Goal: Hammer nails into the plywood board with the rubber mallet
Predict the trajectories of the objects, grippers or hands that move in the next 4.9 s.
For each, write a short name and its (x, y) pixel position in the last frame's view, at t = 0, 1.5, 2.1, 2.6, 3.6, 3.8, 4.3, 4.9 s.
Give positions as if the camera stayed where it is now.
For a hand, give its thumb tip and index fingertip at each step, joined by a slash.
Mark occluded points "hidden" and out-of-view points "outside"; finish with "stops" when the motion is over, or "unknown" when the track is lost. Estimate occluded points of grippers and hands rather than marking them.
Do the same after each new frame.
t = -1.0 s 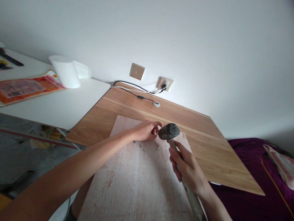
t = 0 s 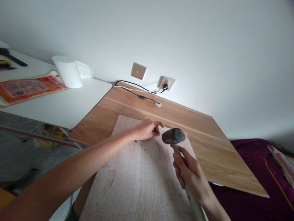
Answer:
rubber mallet: (177, 150) (181, 158) (182, 158) (182, 158) (181, 158) (176, 148) (169, 150) (168, 147)
small metal nail: (158, 144) hidden (152, 125) (153, 128) stops
left hand: (156, 135)/(164, 130) (159, 143)/(159, 145) (152, 127)/(156, 125) (152, 133)/(152, 133) (152, 135)/(154, 132) (151, 133)/(156, 128) stops
right hand: (172, 151)/(170, 152) (176, 158)/(173, 155) (176, 159)/(173, 155) (176, 158)/(173, 155) (176, 158)/(173, 155) (170, 150)/(168, 148) (163, 152)/(162, 150) (162, 149)/(161, 149)

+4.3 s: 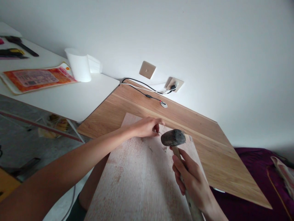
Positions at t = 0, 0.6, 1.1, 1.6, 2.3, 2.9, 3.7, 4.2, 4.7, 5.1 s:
rubber mallet: (176, 152) (176, 149) (176, 151) (174, 152) (173, 155) (173, 145) (174, 150) (174, 151) (172, 157) (172, 156)
small metal nail: hidden hidden hidden hidden hidden hidden hidden hidden (153, 136) (154, 124)
left hand: (156, 134)/(164, 128) (156, 133)/(164, 130) (156, 133)/(165, 127) (156, 131)/(165, 128) (157, 133)/(166, 127) (156, 132)/(165, 131) (156, 132)/(165, 131) (146, 129)/(158, 124) (142, 138)/(144, 145) (150, 128)/(155, 128)
right hand: (172, 153)/(168, 151) (171, 150)/(168, 150) (172, 153)/(168, 154) (171, 155)/(167, 152) (169, 157)/(166, 155) (168, 147)/(168, 154) (170, 152)/(167, 151) (169, 153)/(166, 155) (166, 160)/(163, 158) (166, 158)/(163, 158)

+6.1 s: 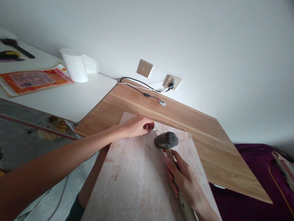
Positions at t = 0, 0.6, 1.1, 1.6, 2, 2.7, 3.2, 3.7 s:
rubber mallet: (170, 154) (169, 154) (165, 141) (168, 151) (164, 141) (166, 141) (189, 160) (189, 163)
left hand: (147, 129)/(151, 131) (148, 129)/(151, 130) (147, 130)/(157, 124) (147, 129)/(155, 124) (148, 129)/(157, 124) (148, 128)/(157, 123) (157, 138)/(158, 139) (166, 147)/(166, 150)
right hand: (163, 156)/(161, 156) (164, 156)/(162, 154) (158, 142)/(160, 147) (162, 153)/(162, 152) (158, 142)/(158, 145) (159, 144)/(158, 143) (182, 160)/(179, 156) (185, 164)/(180, 159)

